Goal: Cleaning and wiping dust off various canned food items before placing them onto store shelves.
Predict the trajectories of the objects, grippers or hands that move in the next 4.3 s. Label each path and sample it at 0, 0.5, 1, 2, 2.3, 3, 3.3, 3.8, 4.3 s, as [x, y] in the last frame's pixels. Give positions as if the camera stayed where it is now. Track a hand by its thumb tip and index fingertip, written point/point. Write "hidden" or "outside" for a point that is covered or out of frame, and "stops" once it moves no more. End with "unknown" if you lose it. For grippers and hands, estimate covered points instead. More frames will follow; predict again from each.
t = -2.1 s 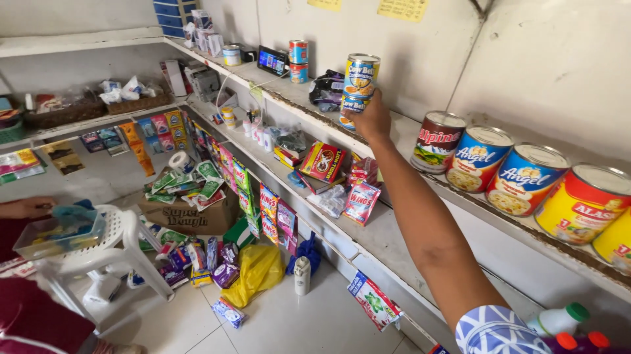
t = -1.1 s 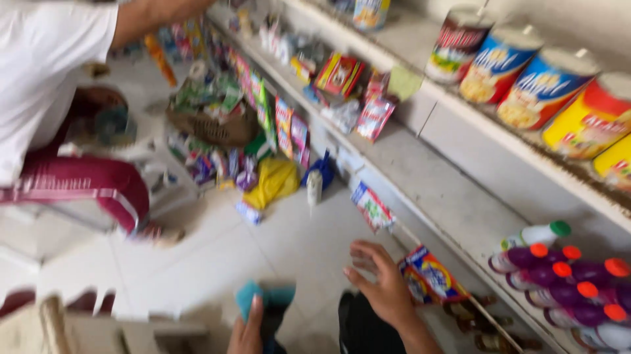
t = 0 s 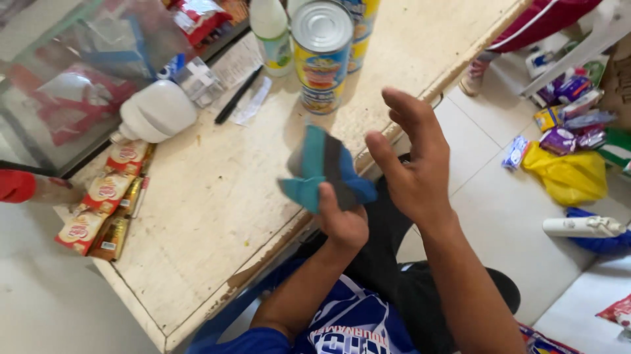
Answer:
yellow and blue labeled can: [321, 49] [345, 57] [501, 207] [534, 331] [489, 334] outside outside outside [543, 332]
teal, gray and blue cloth: [325, 172] [308, 175] [418, 207] outside outside outside outside outside outside
left hand: [330, 181]/[326, 155] [295, 193]/[305, 162] [434, 247]/[455, 204] outside outside outside outside outside outside/[626, 332]
right hand: [364, 135]/[391, 89] [322, 81]/[351, 50] [479, 243]/[572, 214] outside/[553, 330] outside/[535, 328] outside outside outside outside

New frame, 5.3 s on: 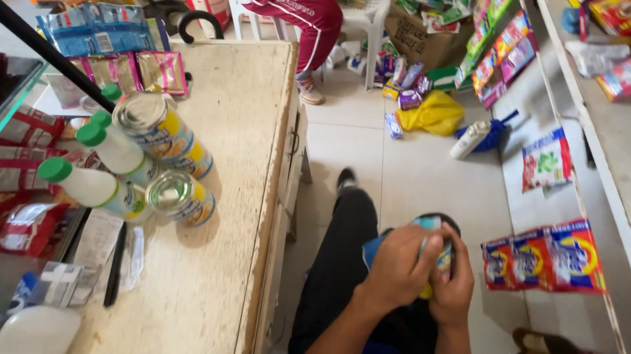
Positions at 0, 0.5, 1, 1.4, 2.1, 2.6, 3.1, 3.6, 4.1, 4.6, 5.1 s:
yellow and blue labeled can: [439, 256] [399, 215] [408, 219] [406, 229] [406, 239] [407, 237] [412, 223] [438, 208] [456, 222] [446, 235] [447, 241]
teal, gray and blue cloth: [419, 228] [381, 208] [397, 204] [397, 208] [397, 212] [396, 213] [400, 207] [419, 202] [442, 226] [428, 210] [432, 221]
left hand: [436, 238]/[443, 238] [381, 179]/[393, 183] [396, 190]/[403, 189] [397, 206]/[403, 213] [388, 210]/[405, 214] [388, 213]/[404, 214] [395, 214]/[405, 197] [414, 206]/[412, 180] [443, 235]/[429, 191] [415, 209]/[431, 185] [418, 203]/[444, 192]
right hand: [431, 259]/[444, 230] [394, 212]/[405, 190] [401, 214]/[406, 196] [396, 231]/[405, 212] [407, 232]/[398, 223] [404, 238]/[402, 220] [405, 231]/[412, 209] [431, 218]/[450, 190] [453, 231]/[468, 201] [449, 245]/[459, 205] [445, 247]/[453, 212]

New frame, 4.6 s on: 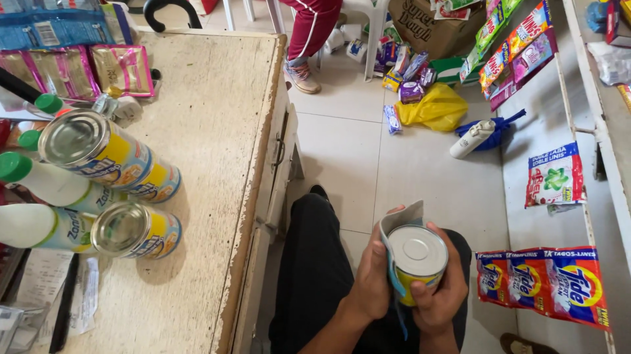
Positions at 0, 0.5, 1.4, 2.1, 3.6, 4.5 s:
yellow and blue labeled can: [417, 262] [419, 266] [416, 252] [437, 248] [443, 272] [433, 270]
teal, gray and blue cloth: [395, 241] [400, 251] [399, 225] [411, 234] [461, 211] [457, 212]
left hand: [379, 243]/[403, 209] [385, 234]/[417, 217] [383, 236]/[399, 206] [402, 254]/[400, 214] [448, 225]/[457, 217] [440, 231]/[450, 227]
right hand: [417, 277]/[434, 227] [414, 275]/[429, 232] [408, 263]/[427, 221] [426, 255]/[446, 222] [462, 256]/[463, 242] [436, 259]/[454, 247]

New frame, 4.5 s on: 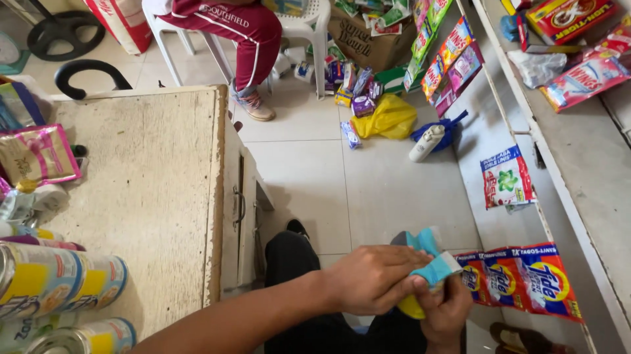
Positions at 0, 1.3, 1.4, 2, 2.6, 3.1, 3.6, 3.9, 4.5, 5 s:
yellow and blue labeled can: [418, 299] [430, 301] [431, 302] [426, 302] [421, 298] [426, 308] [433, 289] [423, 302] [431, 298] [439, 296]
teal, gray and blue cloth: [430, 256] [426, 269] [432, 270] [428, 269] [426, 270] [438, 282] [426, 265] [425, 273] [435, 269] [437, 272]
left hand: [417, 282]/[426, 271] [417, 288]/[413, 285] [414, 297]/[417, 290] [418, 298]/[423, 284] [416, 298]/[413, 289] [417, 313]/[424, 298] [413, 292]/[419, 274] [413, 291]/[409, 288] [422, 298]/[422, 283] [425, 298]/[427, 281]
right hand: [419, 287]/[433, 269] [437, 304]/[443, 263] [434, 300]/[444, 261] [429, 294]/[437, 264] [426, 290]/[431, 264] [436, 297]/[439, 273] [437, 281]/[446, 248] [429, 295]/[440, 263] [432, 289]/[445, 264] [441, 295]/[457, 262]

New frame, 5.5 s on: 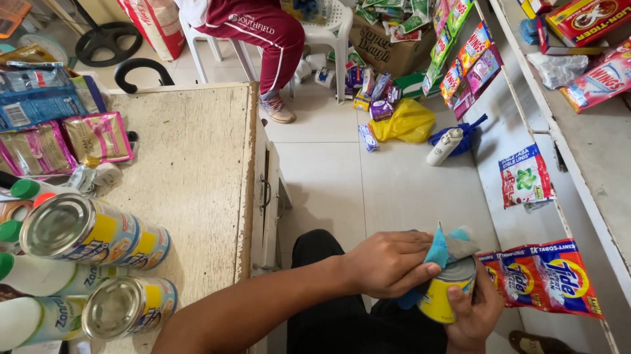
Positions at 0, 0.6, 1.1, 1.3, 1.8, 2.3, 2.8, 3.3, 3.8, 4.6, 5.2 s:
yellow and blue labeled can: [449, 288] [440, 295] [436, 295] [444, 297] [445, 285] [446, 285] [440, 287] [485, 258] [479, 260] [435, 278] [462, 273]
teal, gray and blue cloth: [447, 247] [451, 251] [450, 253] [452, 251] [456, 243] [460, 242] [453, 245] [454, 225] [453, 242] [402, 255] [451, 274]
left hand: [434, 269]/[439, 256] [433, 276]/[438, 263] [437, 278]/[442, 265] [438, 275]/[444, 264] [443, 263]/[449, 253] [447, 266]/[450, 255] [440, 263]/[441, 256] [448, 250]/[463, 263] [445, 267]/[464, 227] [450, 287]/[443, 215] [439, 261]/[458, 222]
right hand: [455, 286]/[465, 254] [448, 283]/[458, 258] [443, 288]/[455, 260] [453, 301]/[459, 260] [446, 290]/[461, 250] [448, 289]/[464, 251] [432, 281]/[448, 253] [479, 265]/[511, 237] [476, 275]/[498, 230] [408, 300]/[469, 255] [459, 311]/[480, 250]

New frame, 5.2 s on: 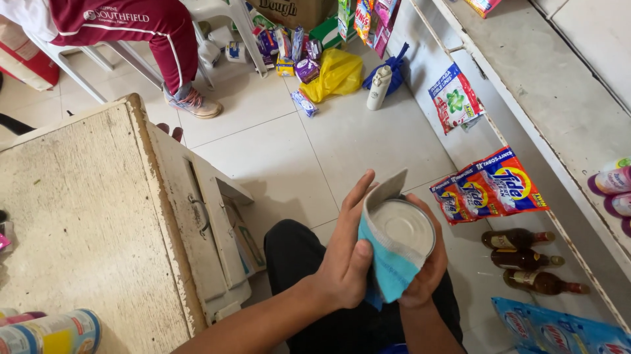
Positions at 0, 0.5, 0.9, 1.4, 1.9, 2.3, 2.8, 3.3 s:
yellow and blue labeled can: [404, 232] [411, 218] [398, 213] [411, 214] [415, 220] [406, 216] [376, 227] [369, 221]
teal, gray and blue cloth: [386, 246] [392, 234] [381, 218] [387, 223] [390, 227] [384, 232] [349, 232] [343, 232]
left hand: [368, 241]/[383, 187] [376, 230]/[380, 189] [375, 223]/[371, 177] [391, 237]/[380, 181] [392, 242]/[382, 188] [388, 242]/[380, 188] [332, 209]/[371, 191] [321, 198]/[362, 184]
right hand: [408, 275]/[417, 200] [404, 237]/[425, 190] [382, 236]/[408, 188] [404, 235]/[420, 188] [404, 241]/[434, 194] [402, 239]/[424, 190] [372, 248]/[398, 191] [365, 240]/[388, 189]

